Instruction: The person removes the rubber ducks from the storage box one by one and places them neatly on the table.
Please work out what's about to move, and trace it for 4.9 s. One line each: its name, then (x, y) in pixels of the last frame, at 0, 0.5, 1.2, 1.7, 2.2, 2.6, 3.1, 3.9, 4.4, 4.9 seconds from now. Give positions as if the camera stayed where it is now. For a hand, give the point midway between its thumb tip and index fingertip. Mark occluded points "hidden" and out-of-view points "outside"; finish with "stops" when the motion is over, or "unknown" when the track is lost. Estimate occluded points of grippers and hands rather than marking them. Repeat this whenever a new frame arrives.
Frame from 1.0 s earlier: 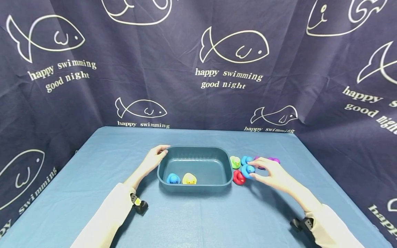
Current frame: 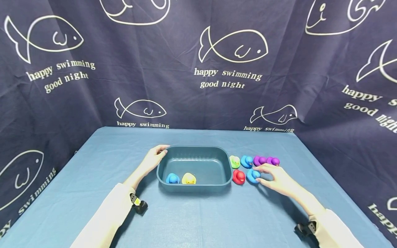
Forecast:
right hand: (260, 176) (260, 177) (259, 178) (260, 172) (250, 169) (238, 167) (222, 168) (202, 173) (192, 175) (189, 178)

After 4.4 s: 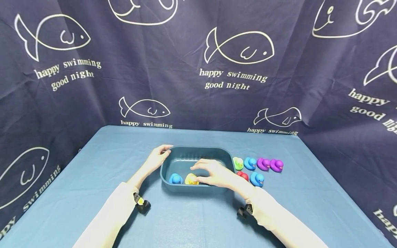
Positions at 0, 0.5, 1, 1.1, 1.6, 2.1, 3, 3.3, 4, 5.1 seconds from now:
yellow rubber duck: (192, 180) (192, 180) (191, 180) (192, 180) (193, 178) (193, 178) (194, 176) (195, 174) (202, 173) (218, 170)
right hand: (196, 176) (192, 178) (193, 181) (193, 181) (194, 178) (195, 179) (195, 178) (197, 175) (205, 175) (221, 172)

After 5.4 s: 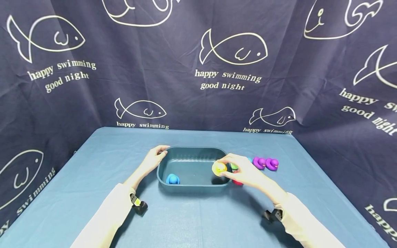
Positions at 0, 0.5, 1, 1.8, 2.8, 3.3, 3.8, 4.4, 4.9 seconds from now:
yellow rubber duck: (220, 169) (227, 168) (232, 168) (245, 168) (256, 171) (259, 172) (265, 172) (268, 175) (267, 178)
right hand: (223, 169) (232, 169) (238, 168) (250, 169) (262, 172) (266, 173) (271, 173) (274, 176) (273, 178)

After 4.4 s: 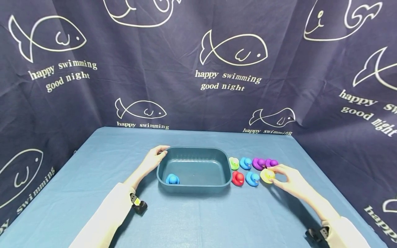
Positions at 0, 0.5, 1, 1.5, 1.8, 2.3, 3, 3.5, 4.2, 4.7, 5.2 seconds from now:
right hand: (274, 176) (273, 178) (273, 179) (273, 179) (273, 177) (268, 173) (251, 171) (238, 169) (224, 169) (213, 170) (203, 171)

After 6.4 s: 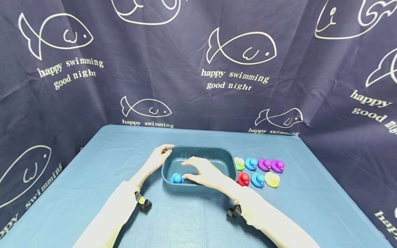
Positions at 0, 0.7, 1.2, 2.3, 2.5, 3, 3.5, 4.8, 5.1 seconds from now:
blue rubber duck: (177, 178) (177, 178) (177, 178) (179, 177) (179, 176) (180, 176) (181, 175) (194, 170) (199, 170)
right hand: (185, 172) (178, 173) (177, 176) (180, 175) (180, 177) (181, 178) (182, 175) (196, 171) (200, 171)

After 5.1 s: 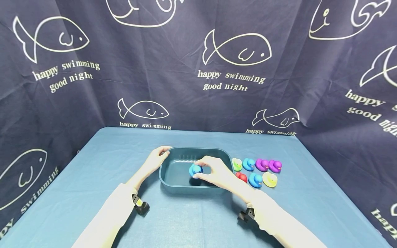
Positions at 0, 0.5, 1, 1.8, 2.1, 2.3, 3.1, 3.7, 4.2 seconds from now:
blue rubber duck: (196, 172) (203, 172) (210, 172) (222, 171) (225, 170) (226, 169) (236, 169) (246, 171) (253, 174)
right hand: (197, 172) (205, 174) (212, 172) (224, 171) (228, 170) (230, 169) (239, 169) (249, 171) (257, 174)

